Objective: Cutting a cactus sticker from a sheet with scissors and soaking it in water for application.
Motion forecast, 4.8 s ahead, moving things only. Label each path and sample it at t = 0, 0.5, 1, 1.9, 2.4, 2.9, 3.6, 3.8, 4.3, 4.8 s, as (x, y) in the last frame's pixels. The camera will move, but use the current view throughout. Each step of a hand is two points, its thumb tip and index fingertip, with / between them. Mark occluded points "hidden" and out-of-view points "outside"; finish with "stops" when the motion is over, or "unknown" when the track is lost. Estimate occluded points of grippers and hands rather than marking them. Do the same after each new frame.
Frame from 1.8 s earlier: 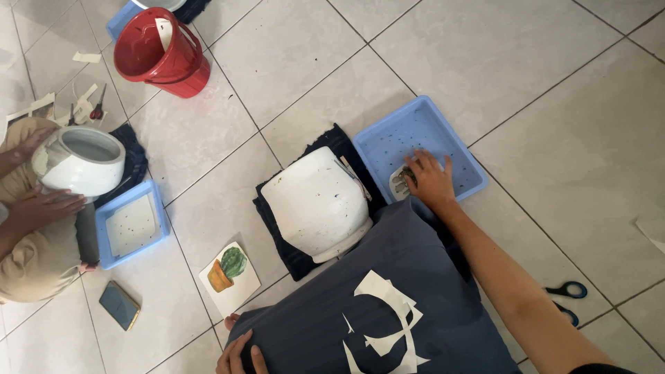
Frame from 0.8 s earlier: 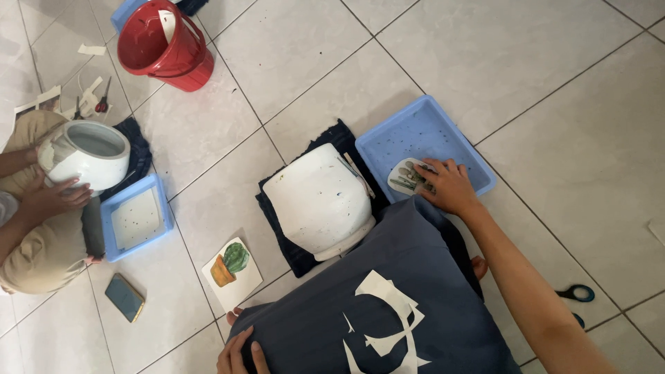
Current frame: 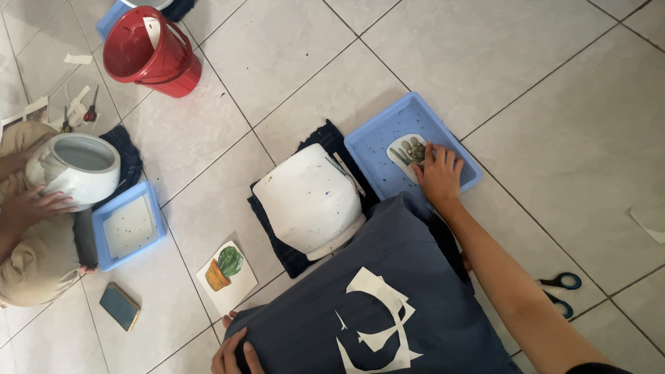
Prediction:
right hand: (413, 164)/(430, 142) (413, 164)/(430, 143) (414, 166)/(427, 141) (401, 177)/(405, 151) (400, 176)/(405, 151) (403, 171)/(413, 149) (402, 172)/(406, 150) (403, 172)/(406, 150) (407, 169)/(406, 152) (411, 167)/(425, 148)

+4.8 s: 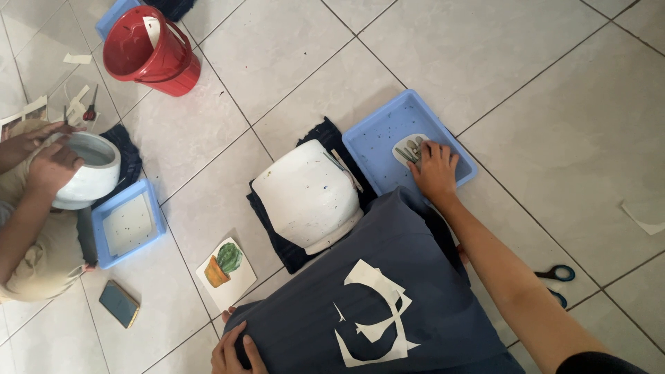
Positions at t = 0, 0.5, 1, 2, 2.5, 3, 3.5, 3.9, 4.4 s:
right hand: (409, 163)/(423, 144) (409, 163)/(418, 141) (413, 160)/(426, 138) (408, 163)/(420, 145) (408, 167)/(414, 145) (409, 166)/(414, 143) (412, 173)/(400, 154) (405, 167)/(397, 149) (402, 160)/(404, 145)

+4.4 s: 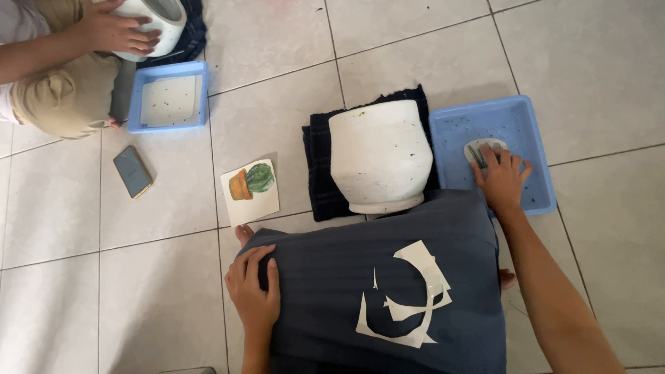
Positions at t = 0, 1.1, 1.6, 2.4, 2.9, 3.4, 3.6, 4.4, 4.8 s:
right hand: (473, 162)/(484, 148) (471, 162)/(479, 149) (471, 164)/(479, 150) (475, 162)/(478, 150) (463, 175)/(467, 152) (460, 177)/(475, 147) (459, 179)/(468, 150) (458, 182)/(461, 154) (469, 174)/(461, 156)

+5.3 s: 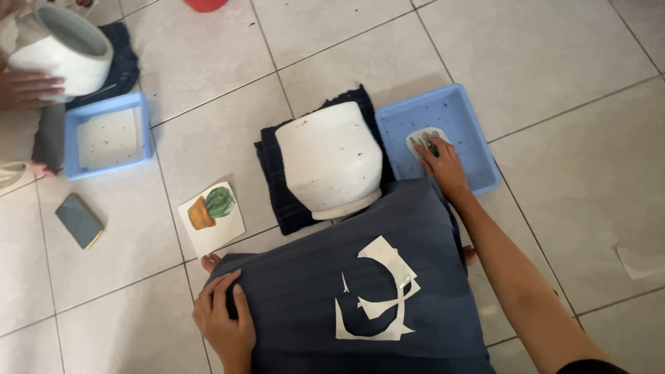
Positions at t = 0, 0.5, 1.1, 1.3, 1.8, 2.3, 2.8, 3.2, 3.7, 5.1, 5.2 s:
oval cut-out cactus sticker: (429, 149) (433, 147) (436, 148) (435, 147) (436, 147) (436, 147) (436, 147) (436, 147) (444, 148) (433, 144) (427, 146)
right hand: (423, 159)/(416, 144) (415, 164)/(406, 149) (409, 164)/(410, 145) (411, 164)/(411, 144) (410, 164)/(410, 144) (411, 163)/(414, 142) (411, 164)/(412, 143) (411, 162)/(412, 143) (418, 156)/(427, 137) (416, 159)/(423, 133) (412, 164)/(412, 137)

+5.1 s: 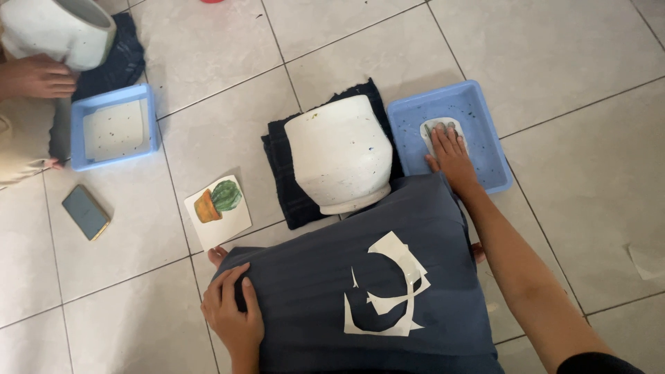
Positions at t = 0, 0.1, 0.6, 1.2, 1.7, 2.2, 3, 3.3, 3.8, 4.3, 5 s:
right hand: (426, 156)/(433, 130) (422, 162)/(422, 134) (427, 141)/(425, 123) (420, 156)/(428, 130) (422, 153)/(433, 127) (421, 152)/(430, 125) (443, 142)/(461, 119) (443, 167)/(452, 148) (464, 154)/(469, 147) (461, 157)/(476, 143) (467, 154)/(465, 142)

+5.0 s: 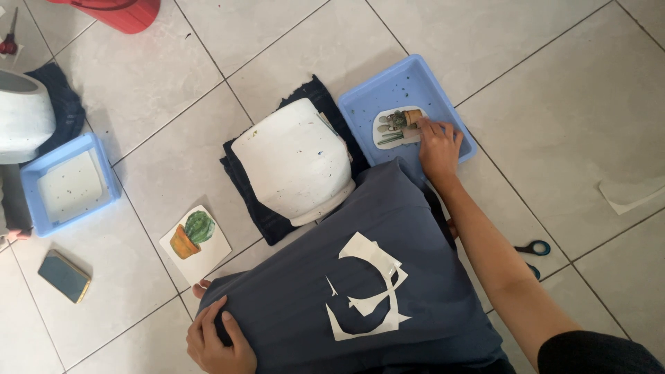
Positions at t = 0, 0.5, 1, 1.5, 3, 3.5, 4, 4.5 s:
oval cut-out cactus sticker: (400, 128) (398, 131) (396, 134) (407, 127) (409, 116) stops
right hand: (426, 131)/(422, 119) (425, 131)/(418, 119) (416, 132)/(402, 126) (384, 141)/(383, 119) (378, 156)/(390, 129) (381, 155)/(384, 132) (381, 153)/(388, 126) (400, 149)/(389, 124)

